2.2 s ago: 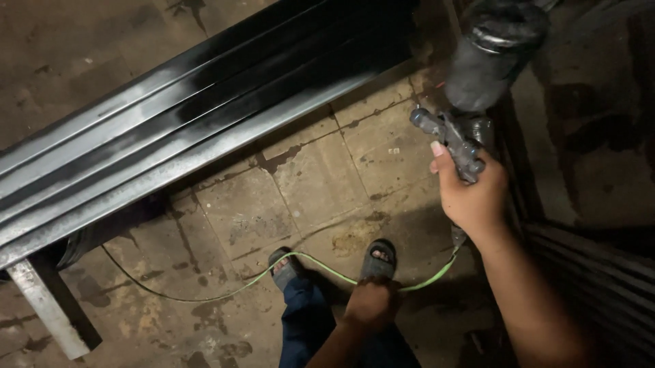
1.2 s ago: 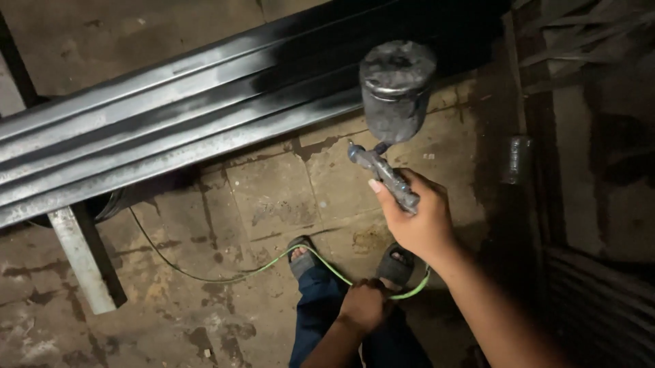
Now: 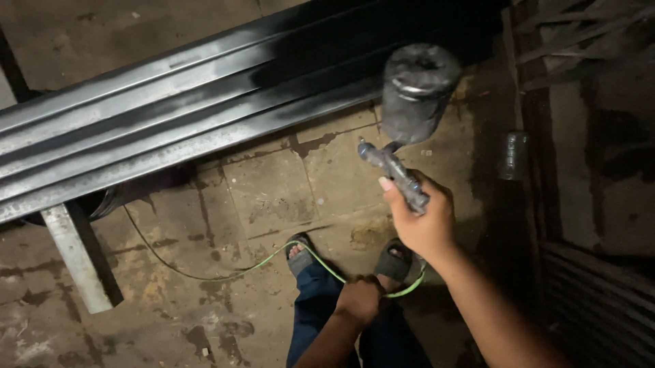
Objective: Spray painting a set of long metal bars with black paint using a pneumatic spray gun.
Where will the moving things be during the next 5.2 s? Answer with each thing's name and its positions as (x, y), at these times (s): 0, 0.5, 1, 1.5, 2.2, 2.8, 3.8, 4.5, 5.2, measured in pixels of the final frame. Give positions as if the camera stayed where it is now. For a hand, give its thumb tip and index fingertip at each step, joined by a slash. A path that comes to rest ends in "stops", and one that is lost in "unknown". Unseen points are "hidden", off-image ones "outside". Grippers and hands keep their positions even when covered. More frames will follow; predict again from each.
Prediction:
pneumatic spray gun with paint cup: (405, 141) (489, 129) (512, 132) (400, 150) (315, 171) (462, 120) (567, 128) (370, 166) (199, 226)
green air hose: (340, 279) (353, 275) (358, 276) (344, 281) (325, 280) (342, 270) (366, 268) (307, 293) (218, 332)
left hand: (385, 297)/(381, 287) (403, 300)/(390, 295) (408, 303)/(397, 295) (394, 303)/(383, 287) (371, 300)/(357, 295) (393, 289)/(385, 287) (412, 294)/(402, 289) (345, 319)/(338, 316) (255, 352)/(246, 350)
right hand: (386, 186)/(394, 195) (454, 166)/(453, 178) (471, 169)/(467, 181) (383, 196)/(392, 203) (314, 221)/(322, 226) (433, 159)/(428, 172) (526, 158)/(512, 173) (350, 210)/(355, 218) (178, 272)/(184, 274)

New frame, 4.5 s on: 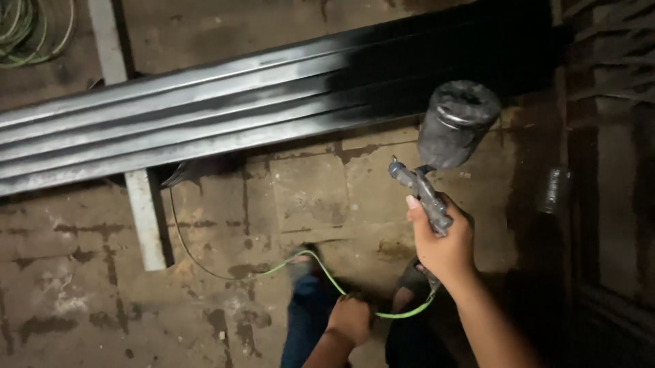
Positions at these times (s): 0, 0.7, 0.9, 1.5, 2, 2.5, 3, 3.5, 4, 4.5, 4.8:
pneumatic spray gun with paint cup: (437, 166) (279, 196) (277, 194) (374, 176) (440, 186) (367, 182) (282, 183) (217, 189) (275, 177) (373, 169) (422, 170)
green air hose: (338, 288) (248, 311) (259, 309) (289, 295) (301, 288) (293, 297) (272, 298) (251, 301) (262, 297) (284, 292) (273, 288)
left hand: (372, 319)/(364, 315) (281, 335)/(272, 333) (287, 333)/(281, 332) (322, 324)/(320, 315) (335, 317)/(339, 310) (320, 319)/(317, 323) (299, 326)/(297, 320) (277, 328)/(273, 326) (290, 321)/(283, 317) (316, 318)/(317, 314) (312, 319)/(309, 310)
right hand: (413, 202)/(414, 211) (254, 234)/(255, 237) (256, 227)/(263, 233) (344, 208)/(345, 221) (399, 209)/(397, 214) (338, 214)/(341, 224) (259, 218)/(268, 221) (199, 227)/(211, 227) (253, 210)/(263, 217) (345, 196)/(346, 211) (379, 198)/(384, 200)

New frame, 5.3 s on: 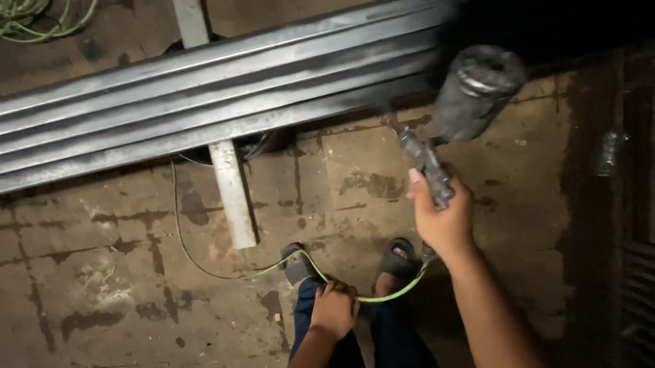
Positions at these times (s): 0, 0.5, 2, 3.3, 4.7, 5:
pneumatic spray gun with paint cup: (450, 138) (365, 153) (537, 125) (354, 155) (567, 119) (544, 116)
green air hose: (323, 278) (303, 282) (353, 262) (312, 279) (364, 259) (364, 258)
left hand: (358, 299)/(353, 295) (335, 304)/(333, 294) (390, 287)/(382, 280) (345, 302)/(341, 296) (403, 281)/(394, 275) (403, 283)/(391, 280)
right hand: (416, 175)/(420, 183) (341, 193)/(345, 193) (492, 153)/(487, 166) (334, 193)/(340, 195) (517, 144)/(517, 149) (501, 144)/(496, 158)

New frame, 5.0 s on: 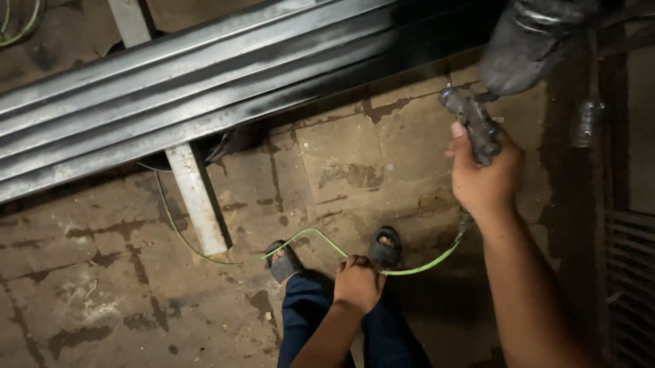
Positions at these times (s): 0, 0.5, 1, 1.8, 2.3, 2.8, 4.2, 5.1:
pneumatic spray gun with paint cup: (496, 94) (388, 113) (306, 134) (356, 126) (477, 101) (514, 96) (271, 144) (415, 103)
green air hose: (343, 255) (315, 267) (296, 275) (303, 270) (332, 259) (342, 255) (290, 273) (319, 262)
left hand: (383, 276)/(372, 273) (355, 285)/(348, 280) (332, 292)/(327, 287) (337, 288)/(331, 282) (369, 278)/(363, 273) (382, 274)/(373, 270) (326, 292)/(321, 284) (354, 278)/(347, 275)
right hand: (456, 127)/(454, 142) (366, 152)/(370, 164) (292, 178)/(300, 185) (336, 167)/(340, 174) (440, 131)/(434, 153) (468, 126)/(465, 141) (261, 192)/(268, 193) (386, 136)/(383, 159)

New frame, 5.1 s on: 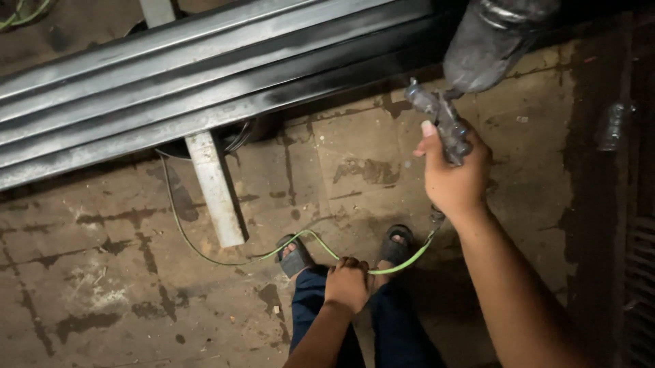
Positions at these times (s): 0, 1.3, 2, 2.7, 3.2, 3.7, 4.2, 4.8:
pneumatic spray gun with paint cup: (462, 92) (415, 89) (290, 114) (450, 64) (570, 39) (446, 84) (307, 116) (400, 94)
green air hose: (335, 257) (328, 256) (304, 261) (332, 246) (359, 238) (334, 250) (294, 263) (300, 259)
left hand: (371, 274)/(363, 271) (365, 275)/(359, 272) (338, 279)/(335, 273) (369, 265)/(362, 262) (400, 255)/(390, 251) (370, 273)/(363, 269) (328, 284)/(325, 280) (335, 278)/(331, 272)
right hand: (427, 127)/(421, 151) (388, 131)/(391, 142) (285, 162)/(292, 177) (420, 100)/(414, 128) (514, 74)/(510, 87) (415, 124)/(414, 139) (292, 159)/(296, 168) (369, 126)/(368, 153)

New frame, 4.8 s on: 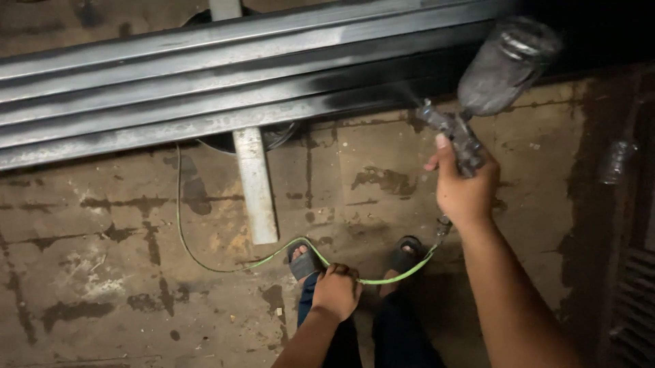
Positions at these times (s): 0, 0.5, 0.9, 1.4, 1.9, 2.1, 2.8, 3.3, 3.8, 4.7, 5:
pneumatic spray gun with paint cup: (477, 112) (624, 99) (585, 90) (436, 94) (366, 92) (428, 86) outside (500, 88) (409, 90) (543, 69) (597, 66)
green air hose: (324, 262) (367, 246) (378, 245) (313, 243) (291, 245) (299, 240) (323, 234) (290, 223) (282, 235) (296, 219) (302, 221)
left hand: (360, 283)/(354, 277) (406, 270)/(396, 266) (416, 271)/(404, 262) (348, 273)/(344, 263) (323, 270)/(322, 261) (335, 268)/(335, 260) (321, 239)/(314, 231) (280, 207)/(276, 195) (281, 213)/(277, 214) (297, 216)/(295, 212) (300, 220)/(298, 214)
right hand: (441, 139)/(433, 164) (568, 123)/(554, 136) (542, 121)/(534, 141) (406, 136)/(405, 155) (347, 139)/(349, 147) (400, 128)/(393, 142) (601, 114)/(596, 117) (466, 130)/(462, 147) (389, 139)/(389, 146) (499, 101)/(494, 119) (542, 94)/(537, 111)

